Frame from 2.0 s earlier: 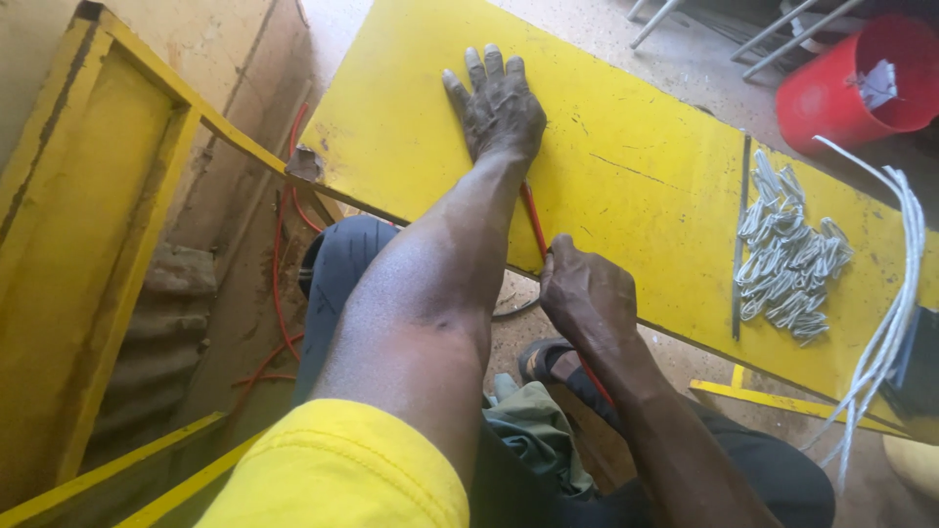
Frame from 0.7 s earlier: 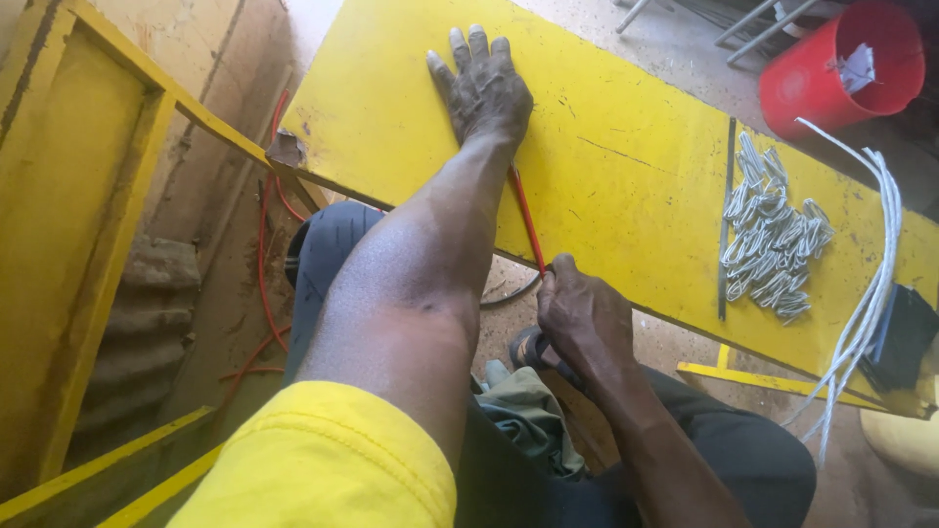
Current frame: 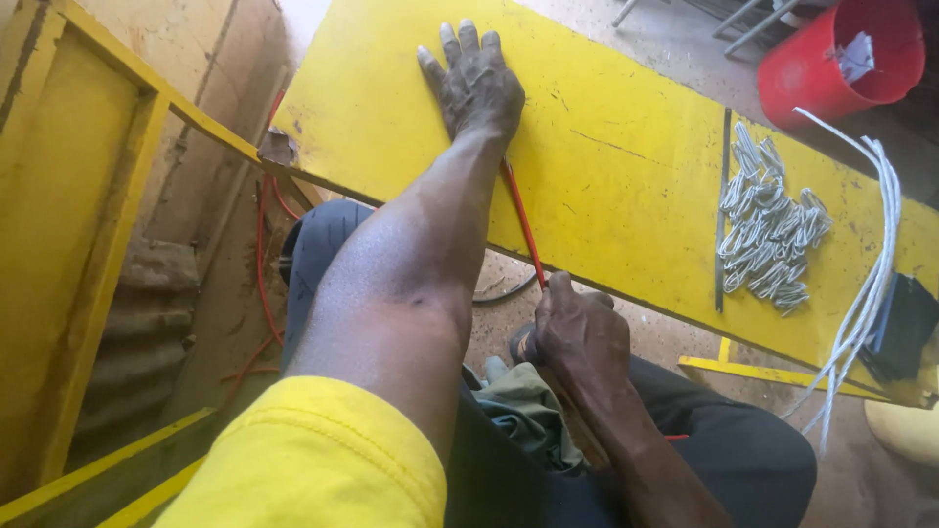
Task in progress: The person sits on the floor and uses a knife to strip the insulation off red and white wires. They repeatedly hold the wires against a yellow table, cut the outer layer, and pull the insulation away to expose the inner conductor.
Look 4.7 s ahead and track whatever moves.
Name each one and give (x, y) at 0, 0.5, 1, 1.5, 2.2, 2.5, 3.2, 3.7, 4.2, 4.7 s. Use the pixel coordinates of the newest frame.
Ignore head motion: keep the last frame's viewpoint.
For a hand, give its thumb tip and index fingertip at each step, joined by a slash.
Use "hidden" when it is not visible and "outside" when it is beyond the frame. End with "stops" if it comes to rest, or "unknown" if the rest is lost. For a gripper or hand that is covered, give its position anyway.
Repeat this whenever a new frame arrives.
red insulated wire with silver core: (524, 223) (525, 234) (527, 241) (535, 264) (528, 252) (504, 254) (702, 395) (660, 382) (551, 331) (507, 366)
small knife: hidden hidden hidden hidden hidden (558, 346) (767, 418) hidden hidden hidden
left hand: (484, 72)/(492, 43) (484, 75)/(491, 44) (483, 73)/(491, 53) (481, 71)/(490, 43) (488, 60)/(488, 25) (467, 103)/(459, 45) (690, 410)/(675, 452) (639, 355)/(639, 394) (559, 306)/(540, 332) (464, 239)/(444, 267)
right hand: (538, 298)/(554, 291) (542, 312)/(554, 308) (548, 330)/(556, 319) (552, 346)/(561, 340) (584, 401)/(596, 389) (545, 345)/(549, 360) (746, 413)/(708, 390) (709, 395)/(643, 395) (617, 364)/(580, 369) (682, 493)/(690, 492)

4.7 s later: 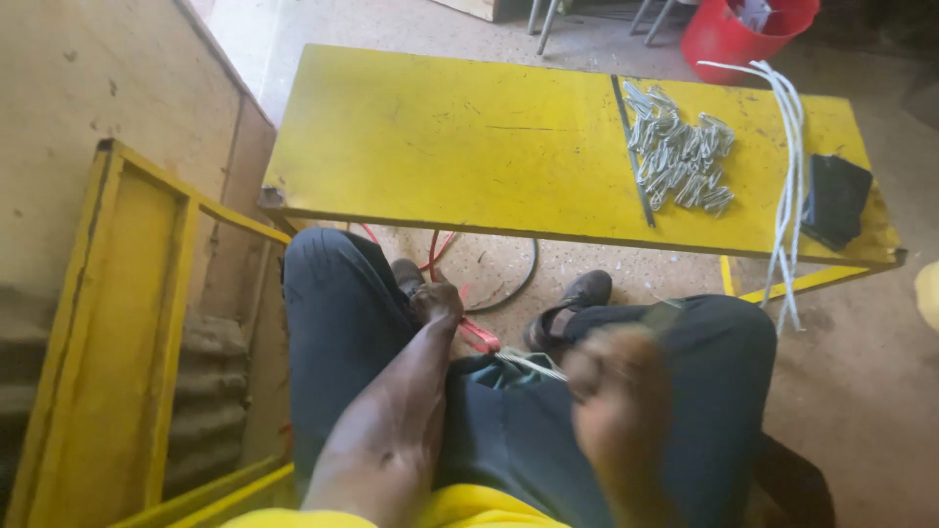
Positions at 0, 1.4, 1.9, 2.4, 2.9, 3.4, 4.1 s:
red insulated wire with silver core: (484, 342) (456, 264) (374, 238) (483, 279) (490, 272) (477, 268) (462, 265)
small knife: hidden (506, 367) (522, 350) (538, 334) (552, 319) (604, 354) hidden
left hand: (436, 266)/(430, 297) (419, 189)/(445, 205) (233, 112)/(308, 135) (416, 166)/(428, 179) (424, 169)/(404, 156) (389, 156)/(399, 160) (379, 170)/(411, 192)
right hand: (596, 355)/(595, 347) (498, 323)/(478, 339) (481, 316)/(484, 333) (561, 373)/(562, 345) (530, 331)/(547, 301) (577, 346)/(580, 336) (539, 363)/(533, 356)

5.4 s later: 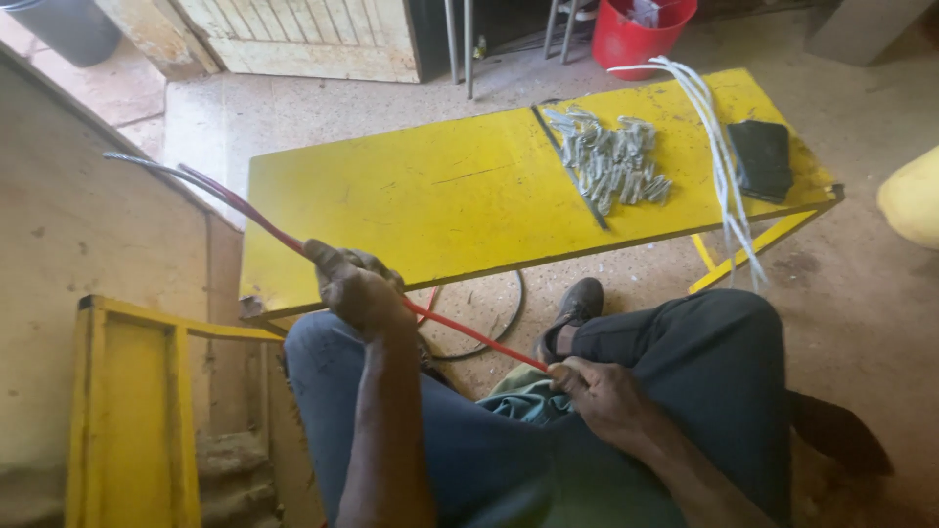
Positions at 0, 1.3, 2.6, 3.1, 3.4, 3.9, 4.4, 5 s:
red insulated wire with silver core: (428, 314) (412, 323) (479, 279) (467, 262) (464, 261) (469, 261) (464, 258) (460, 256)
left hand: (307, 245)/(357, 260) (307, 247)/(353, 263) (405, 201)/(399, 194) (386, 190)/(375, 187) (392, 190)/(373, 172) (395, 194)/(384, 163) stops
right hand: (552, 365)/(546, 379) (517, 392)/(549, 419) (620, 348)/(619, 347) (522, 317)/(533, 307) (520, 322)/(530, 325) (515, 279)/(516, 283) (453, 232)/(461, 245) (449, 231)/(456, 243)

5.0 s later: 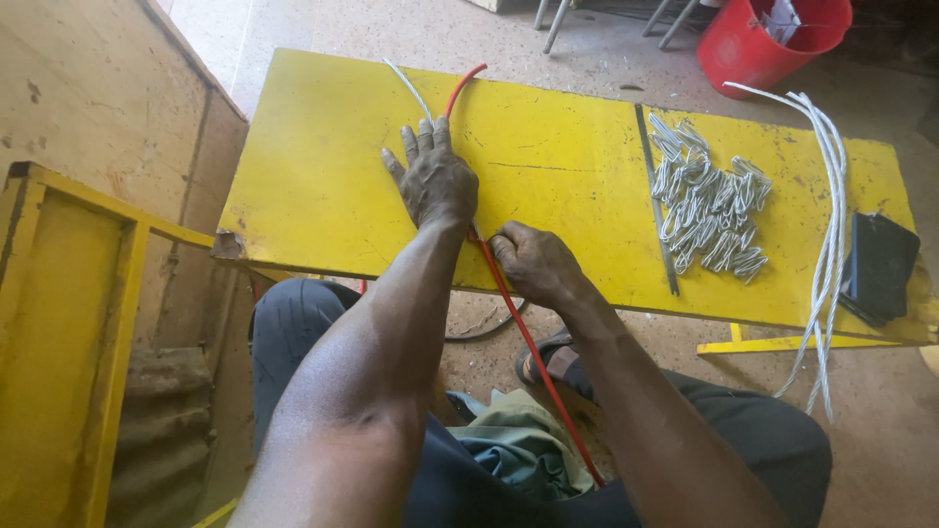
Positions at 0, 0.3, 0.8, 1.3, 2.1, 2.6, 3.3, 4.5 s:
red insulated wire with silver core: (491, 267) (489, 264) (492, 272) (489, 275) (483, 278) (481, 287) (477, 292) (480, 295)
right hand: (493, 241)/(494, 253) (491, 240)/(494, 253) (491, 240)/(494, 257) (495, 252)/(498, 268) (489, 266)/(490, 281) (491, 287)/(490, 301) (488, 293)/(488, 312) (491, 341)/(495, 346)

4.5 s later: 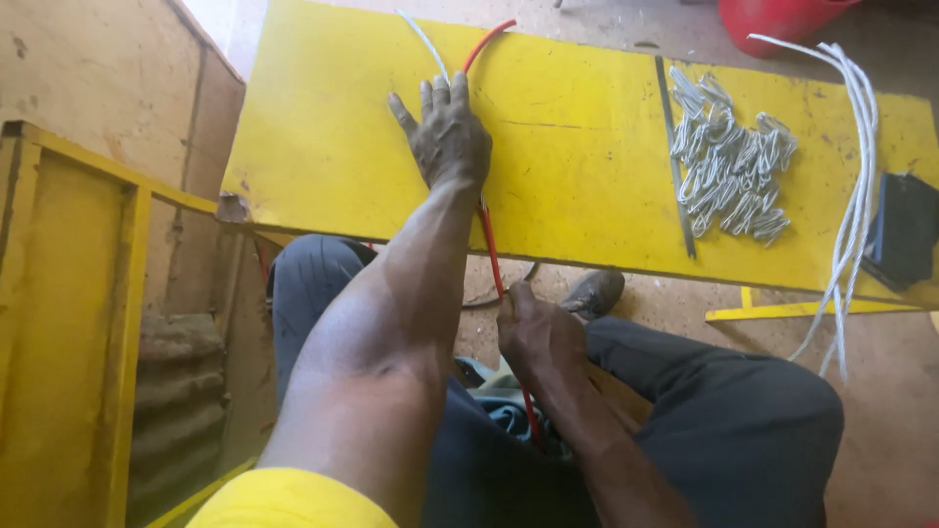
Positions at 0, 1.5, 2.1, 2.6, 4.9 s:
red insulated wire with silver core: (493, 255) (491, 258) (473, 253) (476, 252) (592, 405)
small knife: hidden (513, 347) (527, 367) (539, 378) hidden
left hand: (455, 118)/(458, 77) (450, 112)/(454, 71) (448, 106)/(430, 76) (456, 167)/(482, 196) (506, 238)/(497, 240)
right hand: (505, 300)/(509, 306) (509, 346)/(512, 347) (497, 381)/(517, 355) (505, 399)/(530, 353) outside

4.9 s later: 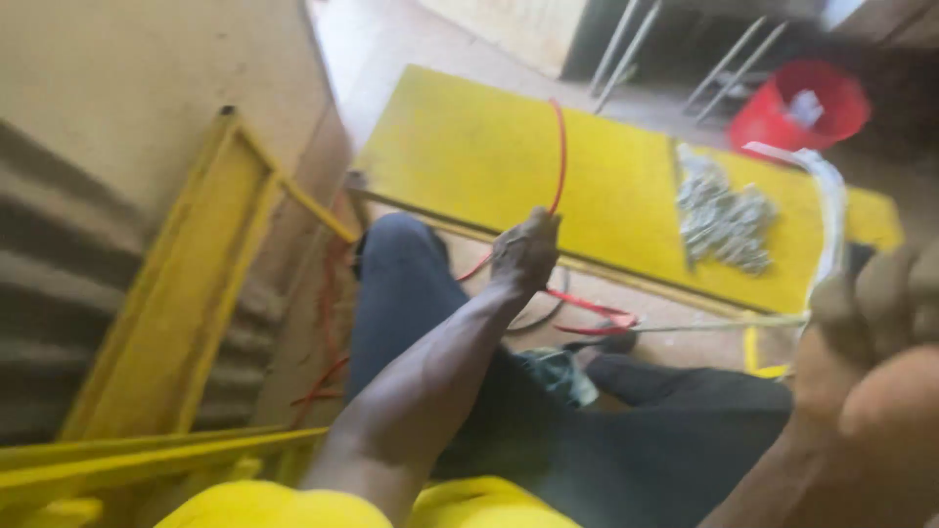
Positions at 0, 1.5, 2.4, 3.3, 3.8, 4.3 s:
red insulated wire with silver core: (594, 311) (552, 253) stops
small knife: hidden hidden (569, 244) (561, 244) (559, 257) (558, 263)
left hand: (542, 223)/(534, 231) (554, 192)/(545, 198) (552, 196)/(542, 197) stops
right hand: outside/(919, 342) (556, 293)/(555, 306) (566, 247)/(558, 254) (562, 246)/(557, 259) (559, 258)/(556, 271) (556, 265)/(550, 276)

